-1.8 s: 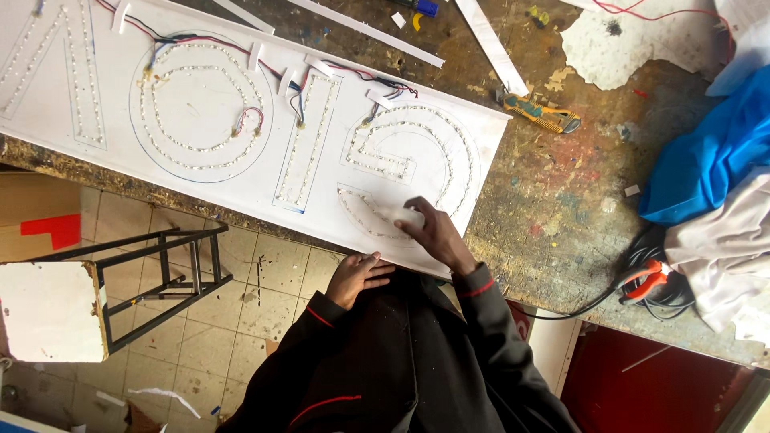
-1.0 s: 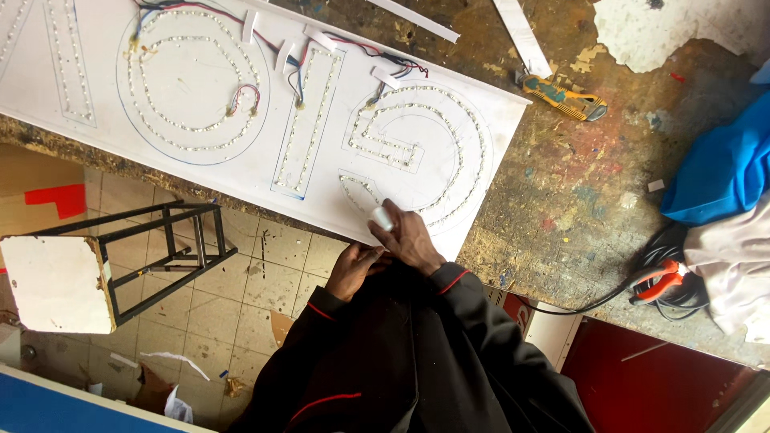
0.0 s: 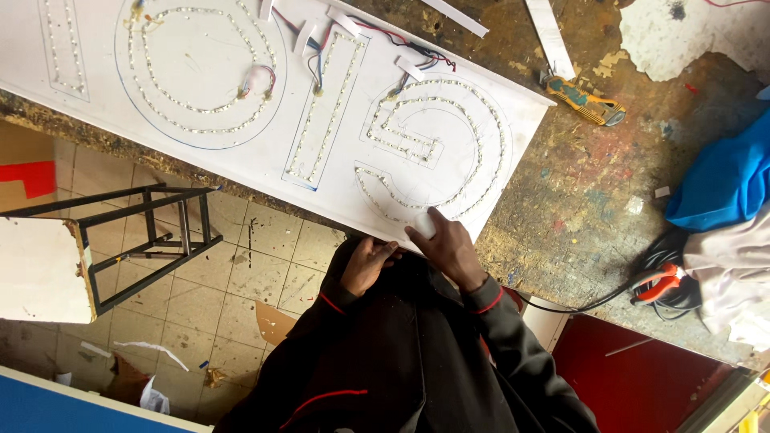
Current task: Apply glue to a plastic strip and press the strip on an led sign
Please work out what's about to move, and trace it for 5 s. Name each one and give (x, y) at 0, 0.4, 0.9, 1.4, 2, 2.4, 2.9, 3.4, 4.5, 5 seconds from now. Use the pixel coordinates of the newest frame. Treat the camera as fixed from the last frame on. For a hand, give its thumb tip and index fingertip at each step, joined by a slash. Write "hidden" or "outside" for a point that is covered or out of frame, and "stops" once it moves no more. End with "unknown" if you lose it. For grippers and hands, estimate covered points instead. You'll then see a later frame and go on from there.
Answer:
white glue bottle with nozzle: (422, 225) (411, 222) (405, 219) (400, 217) (416, 224) (341, 198) (440, 235) (465, 242) (481, 158) (443, 144)
left hand: (397, 242)/(394, 240) (397, 242)/(393, 239) (399, 243)/(395, 238) (399, 242)/(396, 237) (397, 242)/(396, 238) (389, 240)/(389, 231) (394, 240)/(390, 240) (393, 240)/(391, 239) (443, 265)/(443, 220) (340, 345)/(341, 284)
right hand: (403, 230)/(424, 226) (392, 226)/(410, 222) (390, 224)/(404, 218) (378, 223)/(394, 213) (399, 227)/(415, 224) (324, 205)/(338, 196) (424, 242)/(437, 232) (464, 251)/(463, 235) (465, 236)/(464, 179) (464, 414)/outside

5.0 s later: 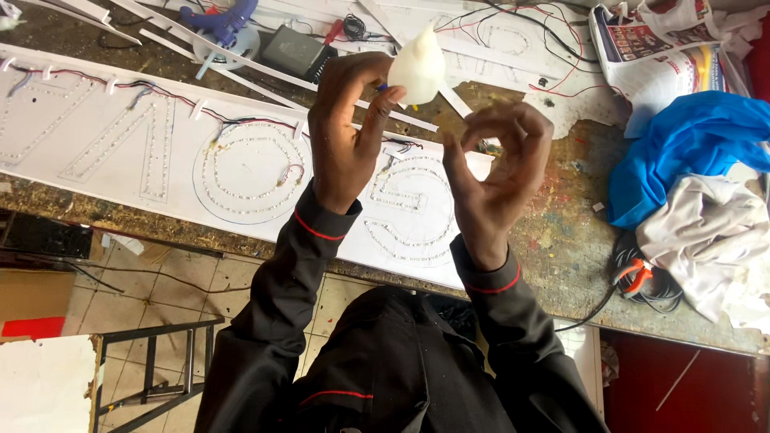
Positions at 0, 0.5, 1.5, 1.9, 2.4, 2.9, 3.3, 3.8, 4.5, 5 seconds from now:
white glue bottle with nozzle: (417, 69) (361, 97) (393, 170) (463, 112) stops
white glue bottle with nozzle: (7, 17) (7, 17) (7, 17) (7, 17) (7, 17) (7, 17) (7, 17) (7, 17) (20, 28) (29, 8)
left hand: (393, 85)/(391, 71) (352, 111)/(362, 122) (302, 219)/(302, 203) (270, 226)/(275, 211) (313, 166)/(316, 156) (261, 104)/(263, 83) (152, 62)/(161, 41) outside (31, 36)/(31, 21) (19, 11)/(40, 6)
right hand: (448, 130)/(500, 117) (420, 163)/(465, 125) (377, 170)/(377, 172) (384, 159)/(391, 162) (399, 147)/(400, 142) (262, 88)/(268, 67) (181, 72)/(189, 50) outside (7, 28)/(10, 19) (12, 16)/(45, 16)

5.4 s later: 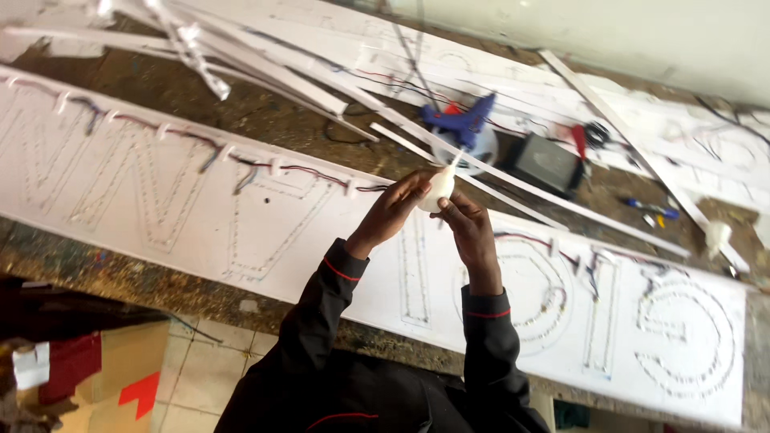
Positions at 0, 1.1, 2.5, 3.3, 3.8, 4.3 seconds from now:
white glue bottle with nozzle: (439, 188) outside outside (585, 415) (583, 414) (573, 406)
yellow and grey utility knife: hidden (745, 271) (614, 426) (600, 418) (592, 415) (588, 410)
left hand: (430, 183)/(446, 170) outside (584, 424)/(585, 423) (574, 412)/(576, 406) (570, 411)/(573, 408) (566, 410)/(557, 392)
right hand: (439, 199)/(436, 189) (755, 281)/(765, 268) outside/(625, 427) outside/(613, 423) outside/(606, 420) outside

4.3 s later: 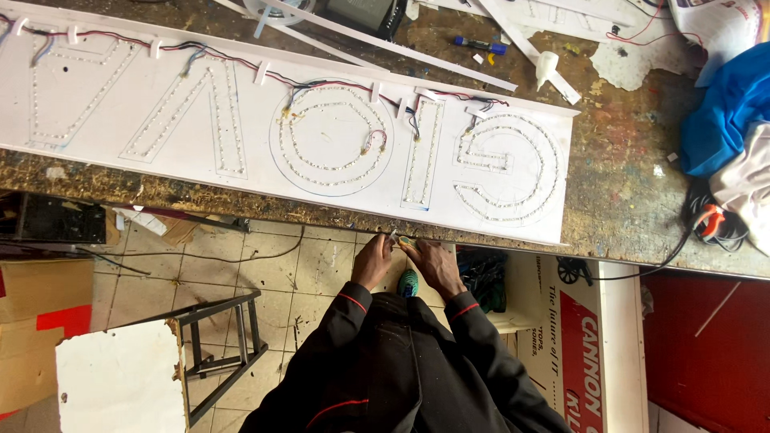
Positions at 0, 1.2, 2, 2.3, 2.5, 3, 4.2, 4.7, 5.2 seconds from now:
white glue bottle with nozzle: (390, 239) (372, 259) (394, 266) (409, 272) (420, 274) (426, 267) (401, 237) (412, 251) (426, 257)
yellow and grey utility knife: (405, 242) (404, 249) (415, 255) (424, 261) (435, 261) (446, 262) (431, 228) (436, 235) (444, 245)
left hand: (386, 245)/(386, 235) (382, 256)/(380, 250) (396, 248)/(402, 244) (407, 250)/(417, 252) (419, 257)/(426, 260) (437, 267)/(438, 249) (416, 238)/(409, 223) (427, 247)/(426, 232) (437, 253)/(438, 252)
right hand: (404, 251)/(418, 256) (386, 253)/(399, 259) (392, 271)/(401, 266) (408, 276)/(413, 274) (414, 276)/(419, 272) (419, 270)/(427, 270) (416, 238)/(413, 233) (414, 236)/(421, 241) (424, 241)/(433, 253)

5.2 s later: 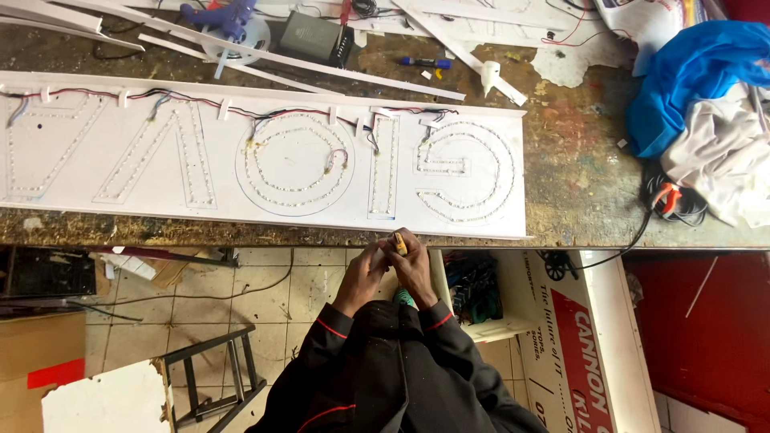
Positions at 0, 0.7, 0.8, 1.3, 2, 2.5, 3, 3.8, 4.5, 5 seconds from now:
white glue bottle with nozzle: (381, 256) (399, 237) (417, 225) (524, 173) (542, 157) (546, 149) (492, 155) (455, 174) (452, 176) (440, 196)
yellow and grey utility knife: (401, 244) (427, 222) (447, 210) (537, 171) (532, 177) stops
orange-handled pliers: (668, 198) (668, 198) (668, 198) (668, 198) (673, 183) (628, 153) (529, 161) (482, 179) stops
left hand: (391, 251)/(393, 251) (412, 238)/(409, 230) (432, 227)/(430, 219) (535, 177)/(531, 168) (555, 163)/(553, 155) (562, 148)/(555, 143) (507, 157)/(495, 150) (469, 176)/(464, 172) (465, 176)/(453, 187) (448, 193)/(442, 204)
right hand: (379, 242)/(390, 253) (407, 224)/(414, 217) (429, 206)/(434, 203) (531, 168)/(535, 176) (643, 186)/(666, 191) (618, 162)/(615, 166) (514, 179)/(510, 167) (471, 193)/(472, 197) (479, 194)/(488, 203) (478, 194)/(488, 201)

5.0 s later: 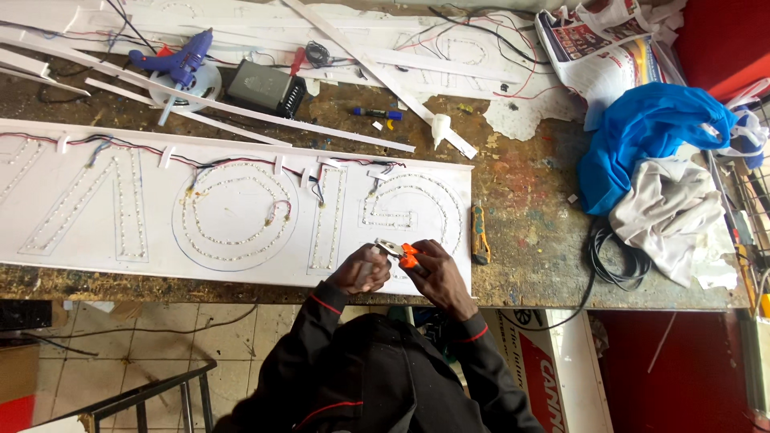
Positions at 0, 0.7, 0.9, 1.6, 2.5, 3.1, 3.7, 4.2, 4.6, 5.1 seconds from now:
white glue bottle with nozzle: (372, 263) (362, 251) (366, 254) (359, 275) (375, 266) (366, 252) (373, 251) (386, 260) (409, 258) (415, 252)
orange-handled pliers: (405, 254) (406, 247) (399, 254) (394, 260) (407, 254) (459, 230) (442, 239) (476, 218) (482, 206) (492, 209)
left hand: (380, 261)/(374, 272) (374, 246)/(372, 259) (378, 251)/(371, 263) (376, 259)/(370, 274) (377, 256)/(390, 253) (386, 256)/(379, 243) (390, 252)/(384, 244) (402, 263)/(397, 255) (424, 261)/(419, 253) (435, 255)/(422, 247)
right hand: (404, 268)/(414, 275) (398, 263)/(416, 272) (395, 269)/(410, 274) (394, 269)/(399, 277) (403, 265)/(412, 272) (445, 239)/(447, 241) (432, 255)/(438, 262) (460, 229)/(466, 233) (466, 223)/(477, 215) (431, 242)/(427, 236)

